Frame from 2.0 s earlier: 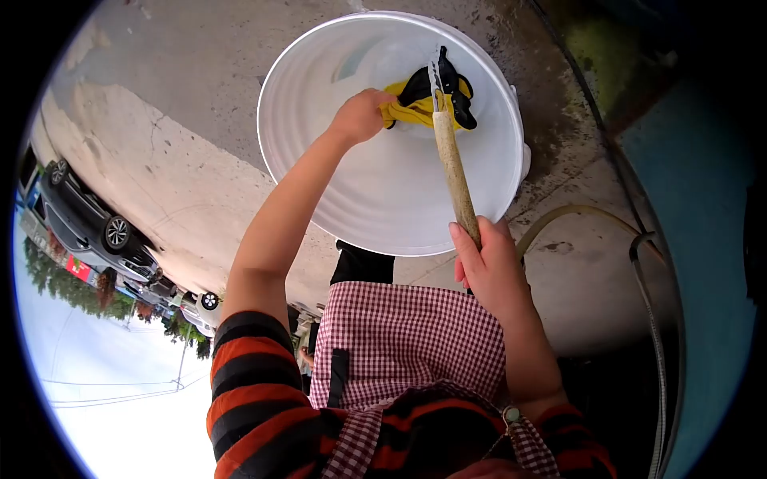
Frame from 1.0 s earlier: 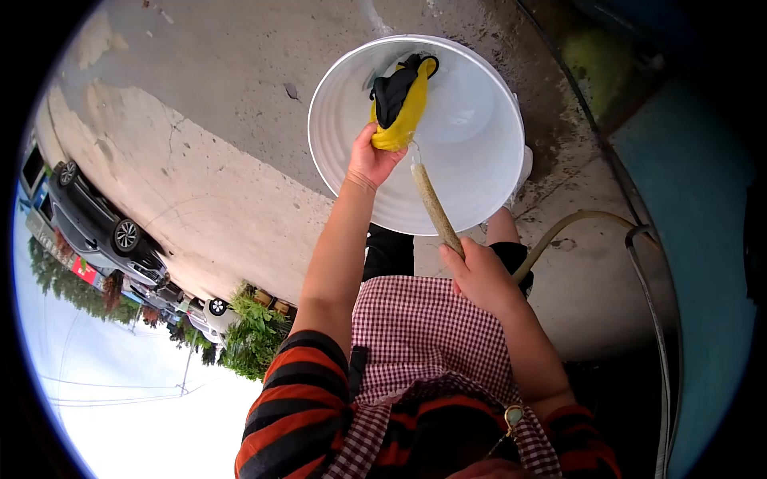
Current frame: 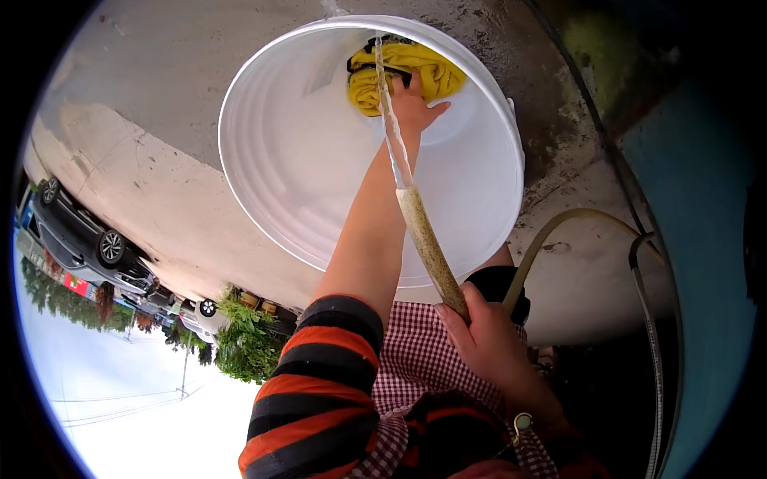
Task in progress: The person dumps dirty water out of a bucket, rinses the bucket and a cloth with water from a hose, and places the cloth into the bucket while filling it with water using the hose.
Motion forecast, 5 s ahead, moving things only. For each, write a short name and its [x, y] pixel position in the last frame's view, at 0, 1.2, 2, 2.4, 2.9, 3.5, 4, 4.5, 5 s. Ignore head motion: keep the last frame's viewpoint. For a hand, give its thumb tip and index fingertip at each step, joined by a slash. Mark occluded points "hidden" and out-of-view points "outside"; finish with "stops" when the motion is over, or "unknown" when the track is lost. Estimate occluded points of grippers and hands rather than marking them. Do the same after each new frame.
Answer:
yellow and black cloth: [401, 72] [407, 92] [332, 287] [373, 323] [366, 315] [371, 288] [373, 318] [392, 282] [308, 254]
beige water hose: [431, 254] [451, 250] [401, 286] [406, 346] [510, 299] [386, 215] [410, 236] [402, 200] [467, 234]
left hand: [430, 103]/[409, 80] [420, 90]/[411, 74] [384, 387]/[382, 376] [341, 272]/[380, 245] [325, 295]/[366, 287] [404, 346]/[407, 296] [370, 363]/[365, 280] [405, 339]/[366, 291] [299, 268]/[313, 236]
right hand: [441, 309]/[455, 307] [452, 307]/[460, 304] [381, 352]/[404, 312] [371, 393]/[378, 380] [413, 339]/[442, 268] [369, 268]/[377, 252] [363, 295]/[387, 261] [375, 245]/[399, 246] [433, 280]/[483, 272]

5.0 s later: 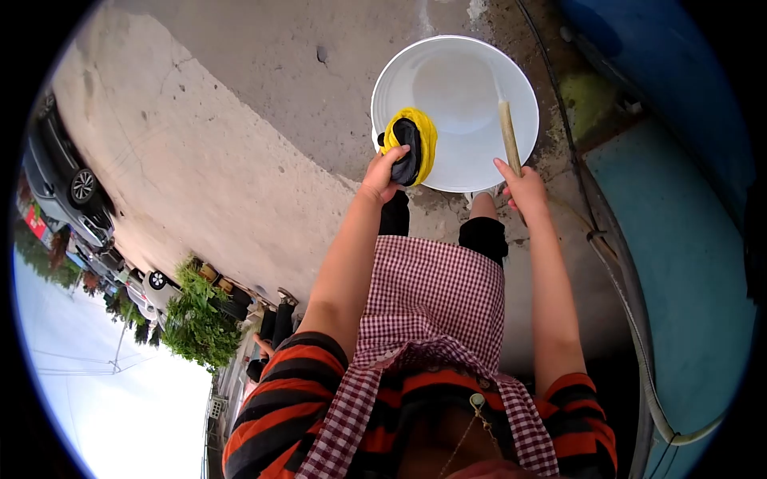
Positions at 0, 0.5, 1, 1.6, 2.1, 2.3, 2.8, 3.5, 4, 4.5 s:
white plastic bucket: [454, 113] [413, 95] [323, 159] [357, 121] [353, 120] [351, 115] [362, 116] [375, 127] stops
yellow and black cloth: [409, 146] [382, 143] [315, 204] [344, 67] [370, 72] [406, 44] [389, 48] [398, 122] [406, 124] [402, 111]
beige water hose: [512, 146] [463, 145] [396, 159] [427, 113] [438, 111] [450, 108] [458, 113] [469, 115] [479, 116] [436, 115]
left hand: [409, 147]/[407, 141] [381, 148]/[371, 141] [314, 202]/[309, 199] [338, 65]/[331, 76] [367, 65]/[349, 78] [400, 46]/[380, 57] [381, 45]/[364, 57] [393, 130]/[387, 128] [404, 135]/[384, 128] [401, 107]/[376, 113]
right hand: [496, 162]/[511, 177] [467, 161]/[493, 165] [403, 175]/[430, 175] [434, 130]/[456, 137] [445, 127]/[461, 137] [456, 125]/[471, 136] [466, 129]/[479, 141] [423, 119]/[424, 116] [430, 115]/[432, 112] [438, 126]/[449, 122]

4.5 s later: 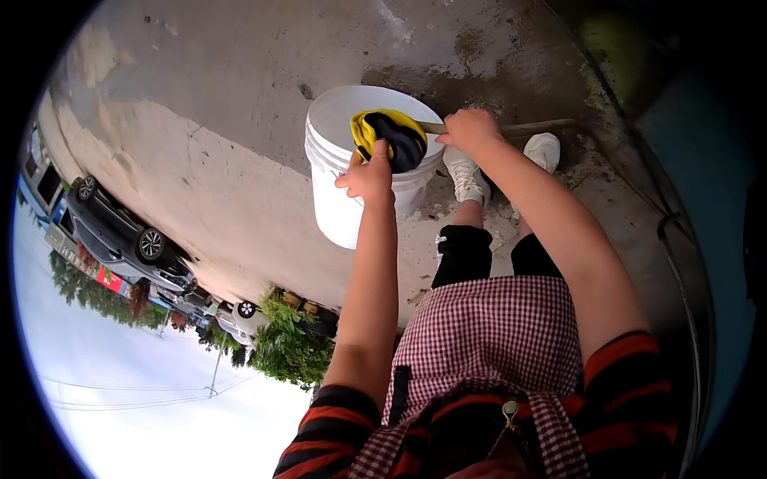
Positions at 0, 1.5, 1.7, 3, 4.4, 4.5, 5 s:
white plastic bucket: [369, 165] [335, 188] [332, 191] [487, 110] [506, 334] stops
yellow and black cloth: [389, 140] [492, 81] stops
beige water hose: [436, 128] [475, 122] [468, 135] [554, 271] outside outside [553, 478]
left hand: [384, 139]/[364, 151] [344, 199]/[342, 195] [343, 210]/[332, 195] [459, 200]/[412, 166] outside/[575, 475] outside [524, 374]/[521, 338]
right hand: [442, 142]/[456, 131] [481, 152]/[508, 156] [473, 165]/[501, 166] [552, 296]/[550, 308] outside outside [568, 477]/[582, 471]

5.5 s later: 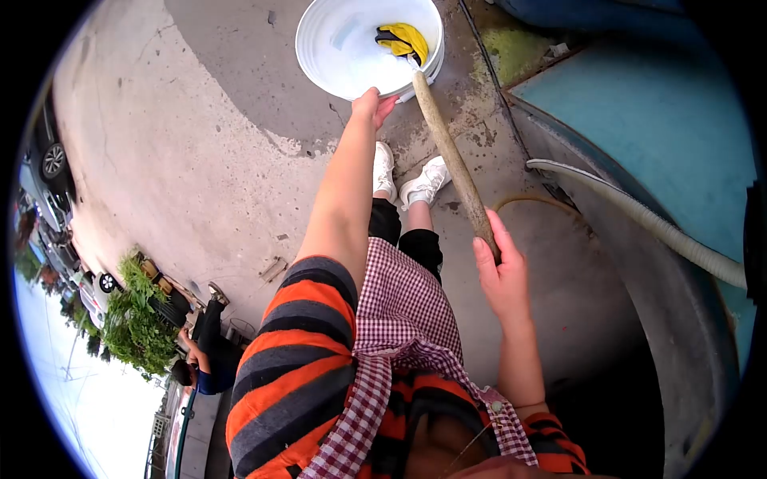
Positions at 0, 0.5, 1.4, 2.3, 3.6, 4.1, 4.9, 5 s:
white plastic bucket: [369, 46] [389, 120] stops
beige water hose: [452, 156] [428, 184] [471, 455] outside outside [441, 397] [414, 459] [416, 458]
left hand: [378, 89]/[380, 93] [409, 183]/[417, 185] [370, 357]/[373, 324] [365, 195]/[376, 215] [327, 193]/[349, 192] [404, 324]/[441, 339] [426, 468]/[445, 465] [427, 467]/[445, 464]
right hand: [476, 241]/[485, 211] [454, 248]/[462, 222] [493, 473]/[516, 441] outside outside [454, 457]/[459, 426] [403, 261]/[393, 302] [399, 246]/[392, 292]

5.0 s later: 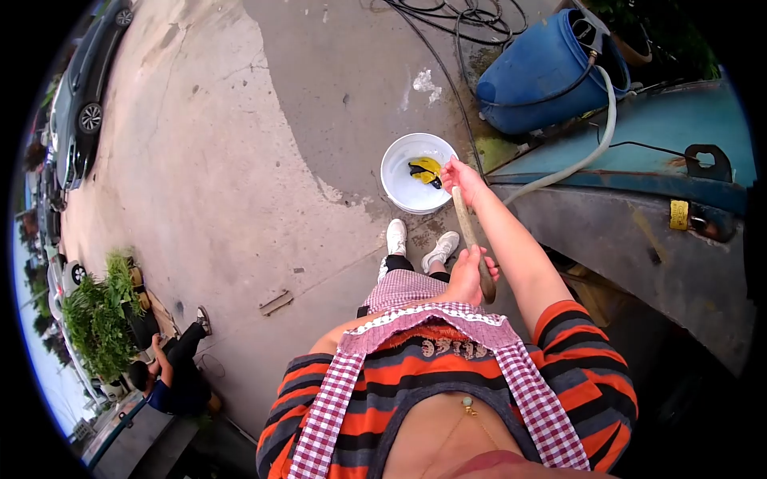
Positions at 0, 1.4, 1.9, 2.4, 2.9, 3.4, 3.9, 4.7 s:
beige water hose: [467, 232] [442, 205] [451, 206] [451, 211] [471, 221] [484, 229] [491, 236] [497, 224]
left hand: [474, 245]/[483, 251] [439, 200]/[450, 203] [450, 203]/[462, 209] [450, 207]/[462, 212] [470, 214]/[482, 219] [464, 196]/[475, 203] [336, 225]/[334, 226] [332, 280]/[328, 269]
right hand: [453, 154]/[450, 168] [513, 189]/[519, 176] outside/[546, 473] [612, 449]/[601, 440] [490, 275]/[495, 261] [508, 289]/[517, 275] [510, 281]/[519, 266] [515, 264]/[523, 249]

